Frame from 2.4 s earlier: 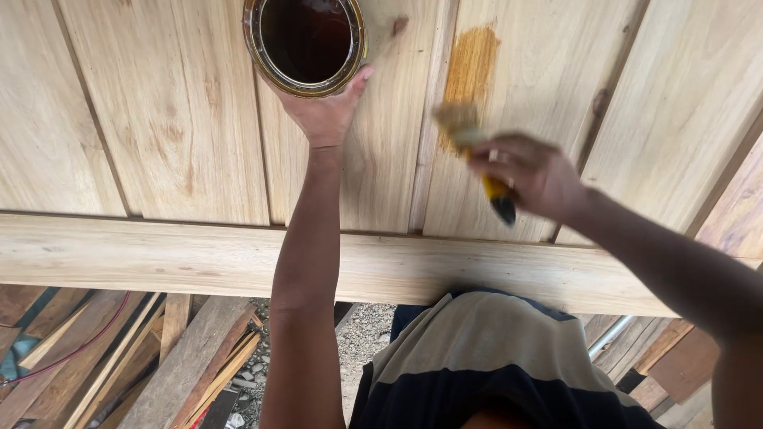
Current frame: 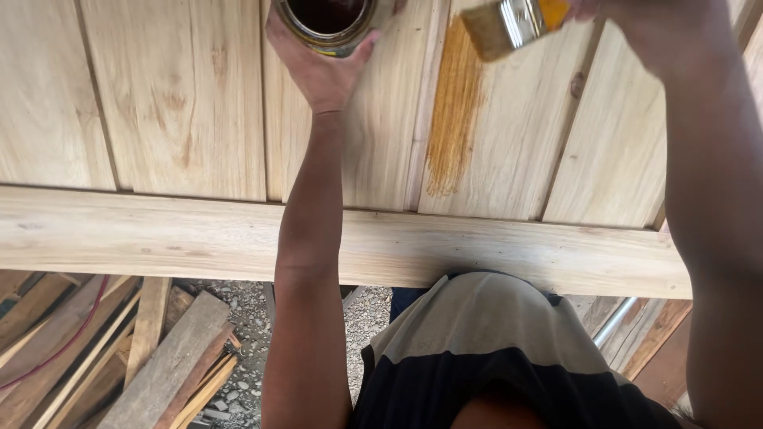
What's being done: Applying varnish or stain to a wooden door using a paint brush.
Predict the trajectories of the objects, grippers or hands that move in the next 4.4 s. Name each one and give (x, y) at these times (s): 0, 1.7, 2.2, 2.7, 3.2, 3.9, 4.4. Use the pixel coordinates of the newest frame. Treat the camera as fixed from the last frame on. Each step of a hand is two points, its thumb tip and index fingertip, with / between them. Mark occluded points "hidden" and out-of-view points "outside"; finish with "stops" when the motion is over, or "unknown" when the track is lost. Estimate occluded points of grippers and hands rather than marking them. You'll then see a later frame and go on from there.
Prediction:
yellow-handled paint brush: (542, 14) (547, 164) (502, 165) (498, 181) (562, 174) (512, 180) (464, 184)
right hand: (583, 8)/(586, 6) (533, 178)/(531, 163) (495, 179)/(487, 170) (496, 193)/(489, 181) (556, 183)/(547, 174) (510, 192)/(508, 175) (465, 176)/(464, 166)

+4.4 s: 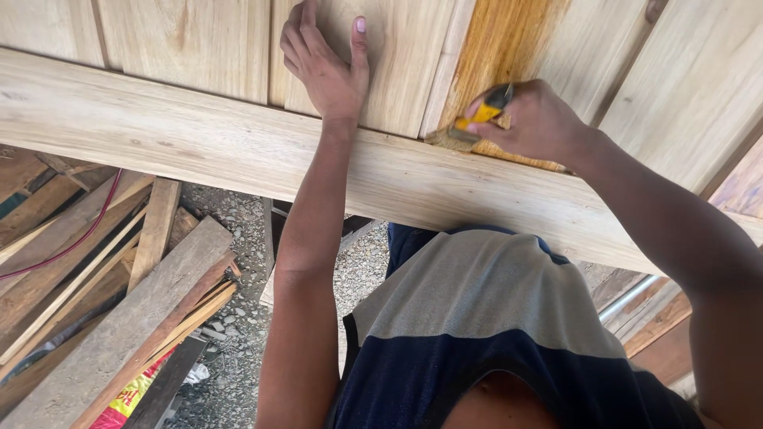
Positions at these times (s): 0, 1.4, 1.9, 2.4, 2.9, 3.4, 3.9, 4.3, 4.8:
yellow-handled paint brush: (475, 119) hidden hidden outside (614, 2) (528, 103) (509, 187) (533, 134) (565, 158)
left hand: (363, 24)/outside outside outside outside outside outside outside outside outside

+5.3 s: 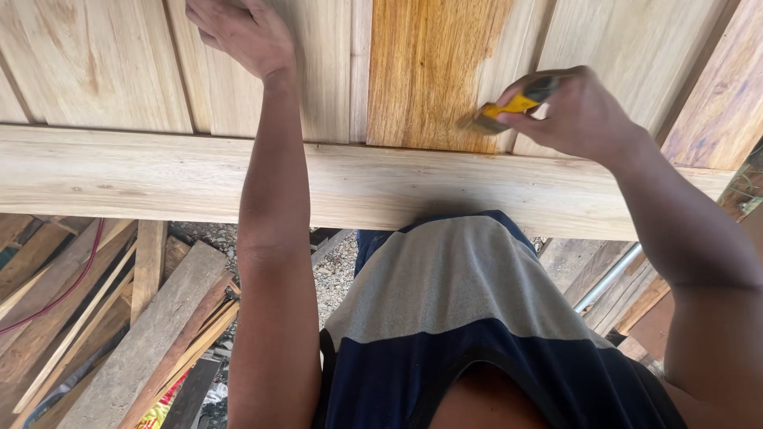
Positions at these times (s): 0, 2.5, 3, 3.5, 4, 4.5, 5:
yellow-handled paint brush: (513, 106) hidden hidden outside (593, 26) outside (574, 6)
left hand: outside outside outside outside (237, 14)/(193, 20) (247, 15)/(194, 26) (241, 7)/(185, 17)

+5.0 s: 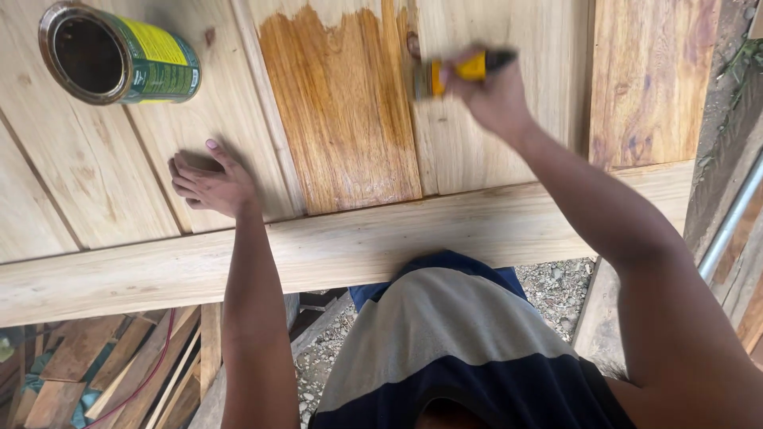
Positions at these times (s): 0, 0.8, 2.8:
yellow-handled paint brush: (460, 72) (446, 145) (414, 171)
right hand: (445, 75)/(454, 71) (436, 138)/(451, 142) (419, 161)/(408, 156)

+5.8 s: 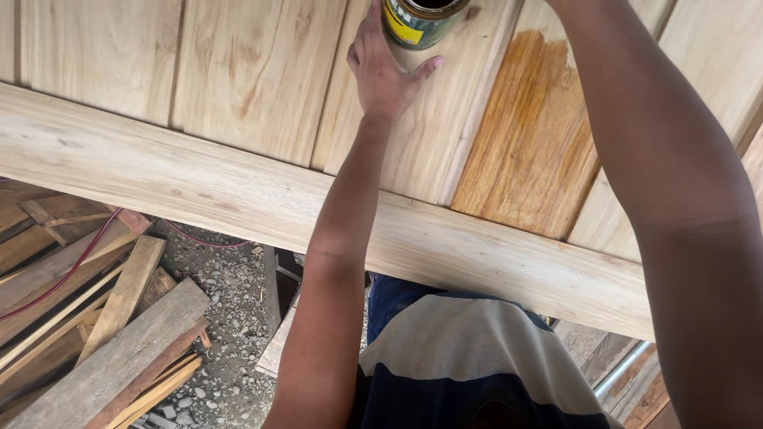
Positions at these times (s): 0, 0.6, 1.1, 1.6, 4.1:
yellow-handled paint brush: hidden hidden (597, 27) (556, 49) (497, 100)
green and yellow varnish can: (422, 14) outside outside outside hidden
left hand: (441, 58)/(374, 2) (463, 19)/outside (390, 20)/outside (381, 20)/outside unknown

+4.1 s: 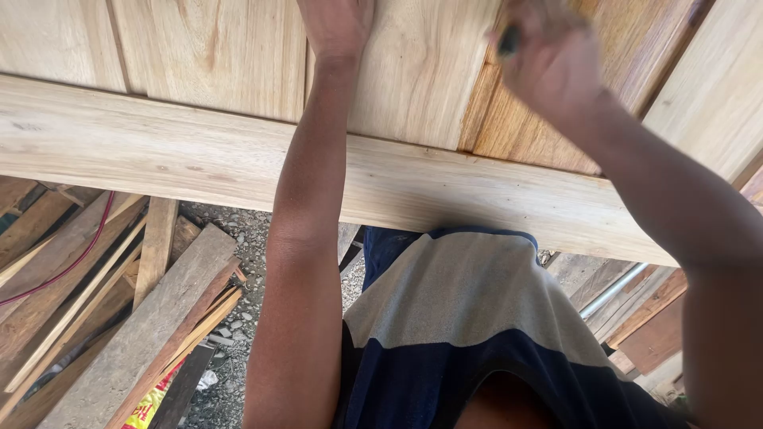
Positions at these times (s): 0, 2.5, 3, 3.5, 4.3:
yellow-handled paint brush: (513, 33) hidden hidden hidden (442, 60)

